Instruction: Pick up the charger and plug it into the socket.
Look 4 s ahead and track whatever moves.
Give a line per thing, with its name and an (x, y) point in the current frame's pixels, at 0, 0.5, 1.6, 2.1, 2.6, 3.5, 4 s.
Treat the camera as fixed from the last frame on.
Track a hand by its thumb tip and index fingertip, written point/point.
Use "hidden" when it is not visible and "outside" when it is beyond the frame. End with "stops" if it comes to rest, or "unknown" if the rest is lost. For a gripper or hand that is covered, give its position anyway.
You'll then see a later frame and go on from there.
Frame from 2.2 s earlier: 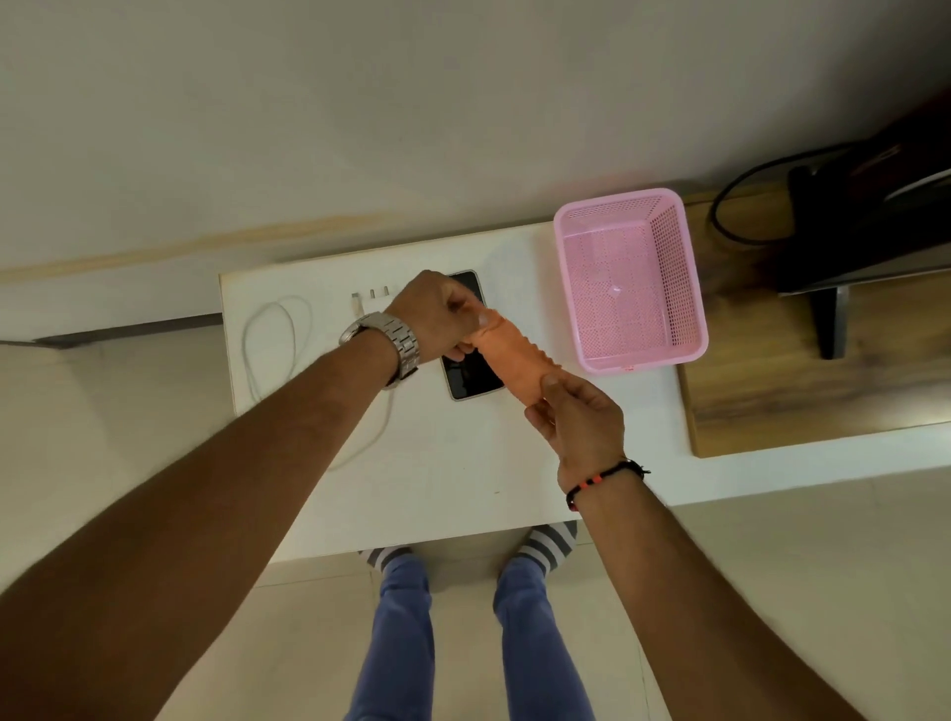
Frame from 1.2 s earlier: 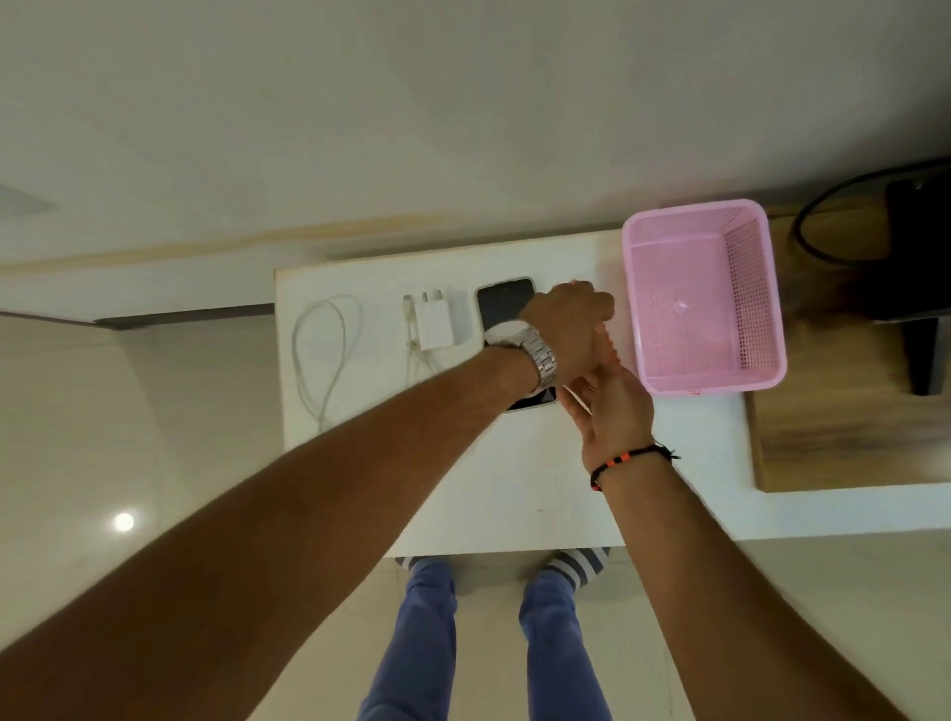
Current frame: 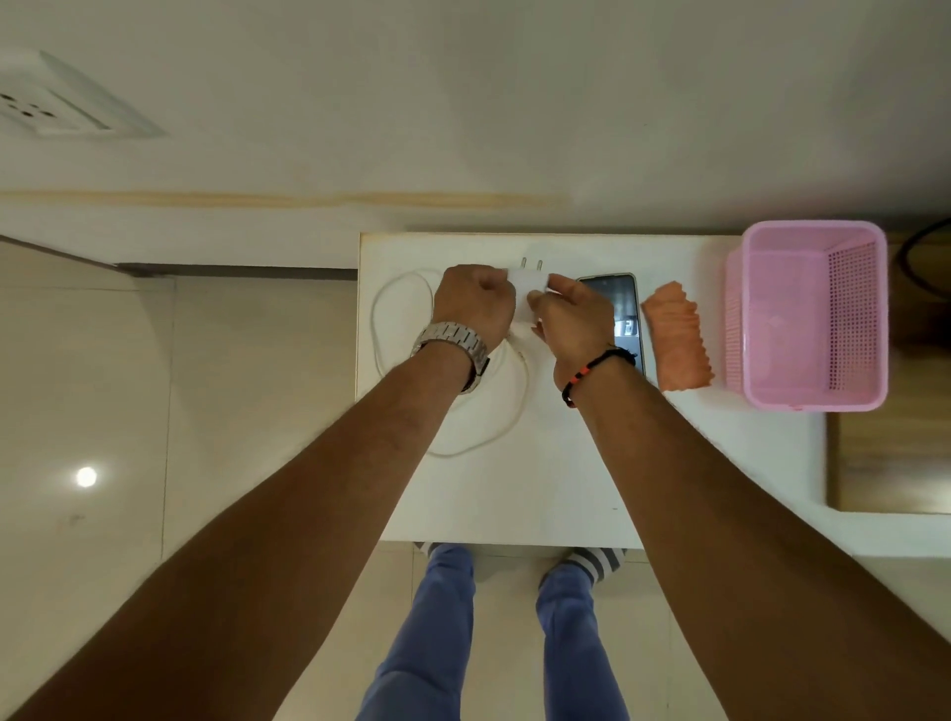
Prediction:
white charger adapter: (526, 290) (445, 255) (407, 219) (395, 206) (317, 187) (60, 180) (39, 165)
white charging cable: (483, 424) (483, 424) (405, 398) (390, 385) (334, 359) (113, 322) (44, 308)
left hand: (503, 283)/(514, 277) (446, 249)/(439, 254) (394, 208)/(404, 217) (389, 200)/(391, 199) (311, 176)/(320, 183) (36, 196)/(64, 197) (14, 176)/(36, 179)
right hand: (530, 299)/(539, 281) (529, 306)/(524, 304) (441, 270)/(448, 262) (420, 250)/(427, 245) (346, 202)/(345, 198) (64, 198)/(83, 196) (36, 185)/(63, 185)

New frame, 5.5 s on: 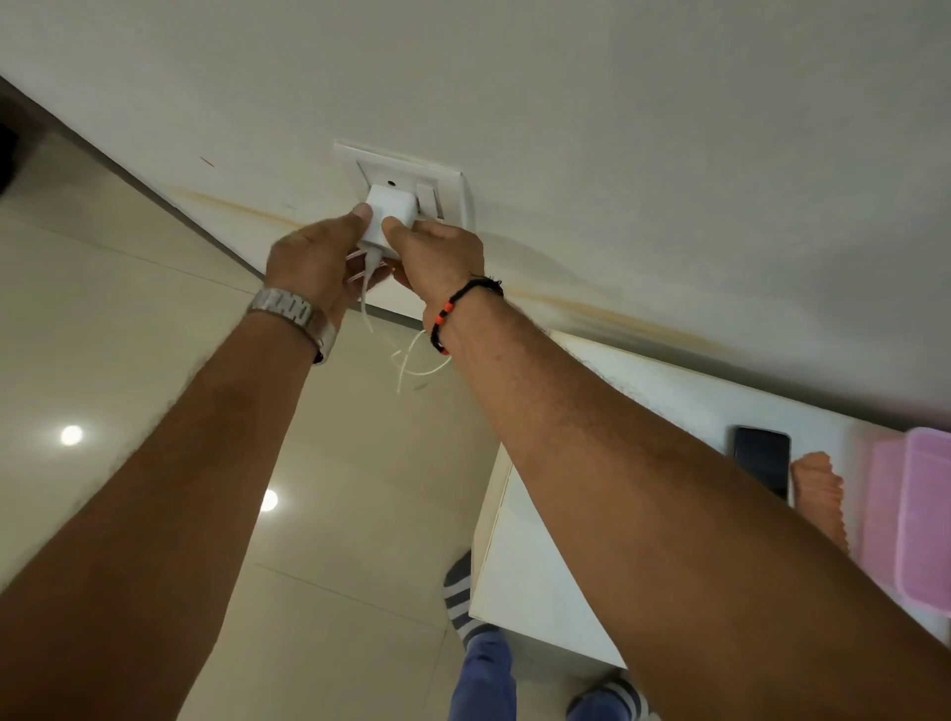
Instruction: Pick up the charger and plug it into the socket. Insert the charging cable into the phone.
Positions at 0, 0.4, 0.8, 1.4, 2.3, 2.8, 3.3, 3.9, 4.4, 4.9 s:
white charging cable: (409, 351) (446, 371) (559, 384) (684, 402) (674, 432) (582, 524) (570, 547) (561, 530) (558, 530) (611, 476)
black smartphone: (761, 464) (761, 464) (761, 464) (761, 464) (761, 464) (761, 464) (761, 464) (761, 464) (705, 471) (653, 384)
left hand: (362, 214)/(369, 235) (411, 308)/(457, 347) (560, 389)/(595, 418) (668, 382)/(703, 395) (672, 456)/(694, 452) (545, 525)/(561, 518) (547, 577)/(566, 586) (739, 473)/(747, 482) (737, 462)/(708, 461) (670, 371)/(656, 385)
right hand: (385, 229)/(388, 238) (489, 330)/(443, 373) (588, 367)/(558, 395) (741, 438)/(717, 483) (785, 524)/(726, 564) (926, 562)/(884, 552) (903, 499)/(858, 490) (819, 497)/(824, 529) (790, 480)/(754, 483) (799, 471)/(767, 477)

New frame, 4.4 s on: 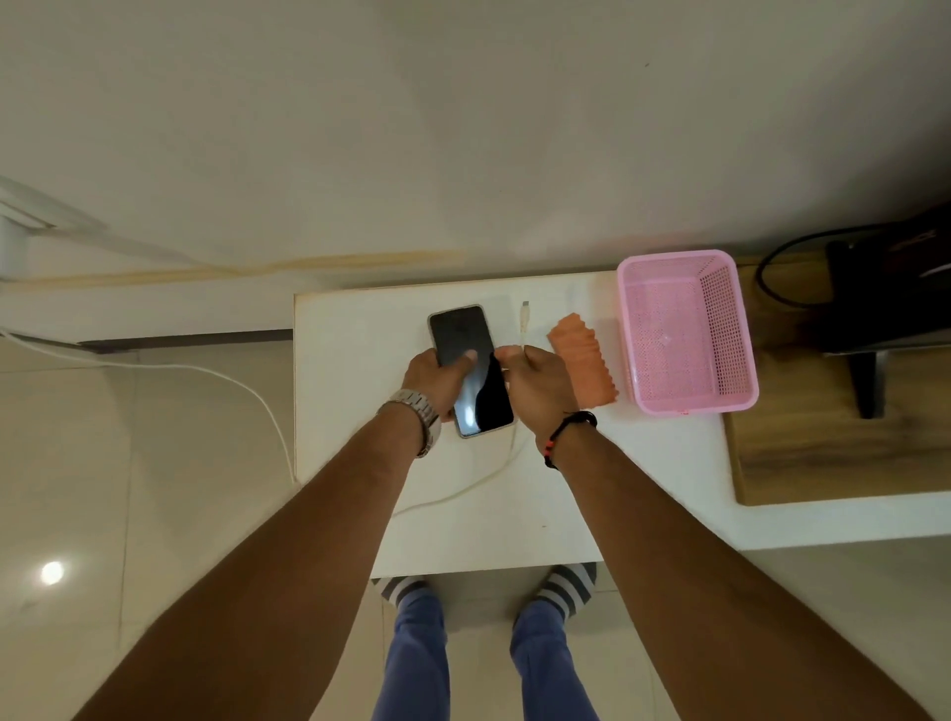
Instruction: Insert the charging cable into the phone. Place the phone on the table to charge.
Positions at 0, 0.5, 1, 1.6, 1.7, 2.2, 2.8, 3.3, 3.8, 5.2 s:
white charging cable: (294, 476) (259, 407) (242, 402) (298, 520) (300, 520) (292, 543) (291, 555) (276, 564) (206, 476) (237, 476)
black smartphone: (471, 370) (353, 309) (319, 299) (313, 286) (317, 289) (330, 292) (342, 317) (341, 321) (375, 357) (381, 367)
left hand: (476, 351)/(465, 360) (341, 291)/(342, 309) (301, 284)/(307, 300) (289, 263)/(304, 279) (294, 267)/(309, 282) (312, 264)/(322, 276) (327, 293)/(332, 300) (327, 298)/(334, 304) (355, 348)/(361, 356) (366, 360)/(354, 367)
right hand: (511, 349)/(494, 364) (431, 338)/(412, 354) (360, 335)/(349, 367) (360, 345)/(349, 371) (359, 351)/(348, 375) (364, 385)/(367, 409) (359, 416)/(358, 420) (351, 424)/(349, 429) (399, 373)/(392, 359) (399, 368)/(413, 360)

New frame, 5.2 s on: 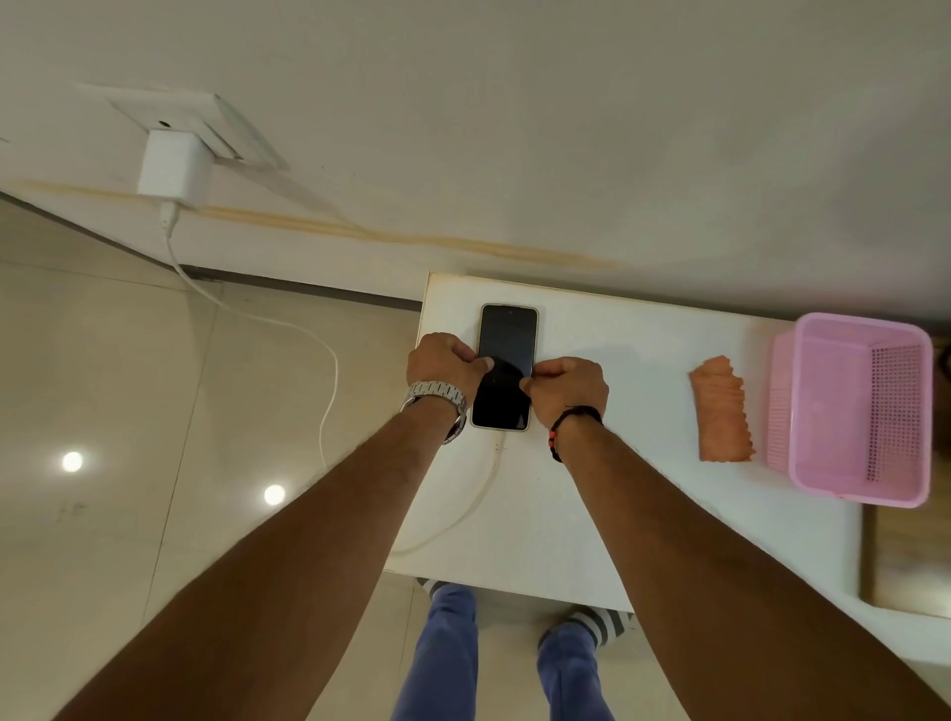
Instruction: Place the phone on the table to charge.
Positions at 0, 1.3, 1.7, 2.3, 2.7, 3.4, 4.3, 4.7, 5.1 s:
left hand: (491, 357)/(477, 361) (130, 143)/(171, 186) (155, 146)/(199, 172) (159, 152)/(201, 176) (137, 129)/(131, 159) (305, 268)/(295, 242) (136, 144)/(173, 131) (135, 132)/(176, 122) (122, 135)/(172, 128)
right hand: (524, 374)/(536, 367) (164, 207)/(177, 256) (166, 224)/(173, 256) (172, 220)/(190, 243) (206, 257)/(206, 262) (437, 441)/(432, 436) (235, 158)/(234, 177) (228, 164)/(219, 164) (228, 170)/(221, 160)

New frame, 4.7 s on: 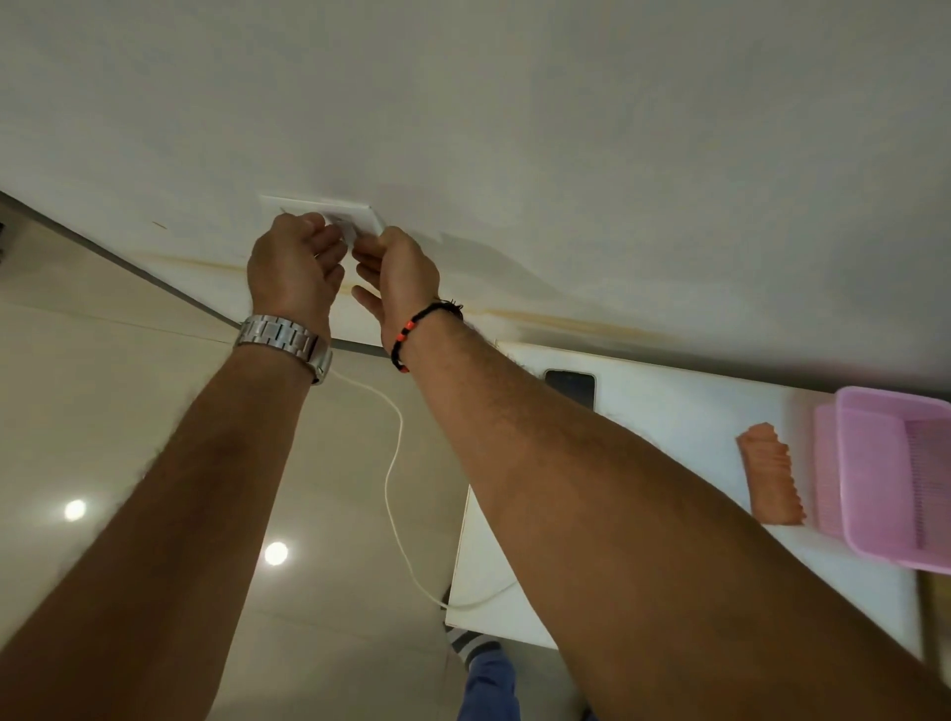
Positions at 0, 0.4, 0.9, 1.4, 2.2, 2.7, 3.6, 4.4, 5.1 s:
white charging cable: (388, 476) (388, 476) (388, 476) (388, 476) (388, 476) (413, 457) (429, 470) (433, 473) (457, 465)
left hand: (309, 231)/(333, 222) (299, 233)/(329, 226) (401, 338)/(424, 332) (500, 429)/(510, 430) (512, 446)/(525, 452) (513, 479)/(520, 486) (559, 676)/(545, 688) (557, 590)/(526, 586) (710, 488)/(692, 498)
right hand: (372, 255)/(358, 253) (372, 260)/(359, 250) (479, 406)/(465, 391) (565, 504)/(557, 499) (566, 531)/(571, 526) (536, 539)/(547, 559) (551, 551)/(555, 555) (568, 557)/(579, 555) (716, 527)/(719, 531)

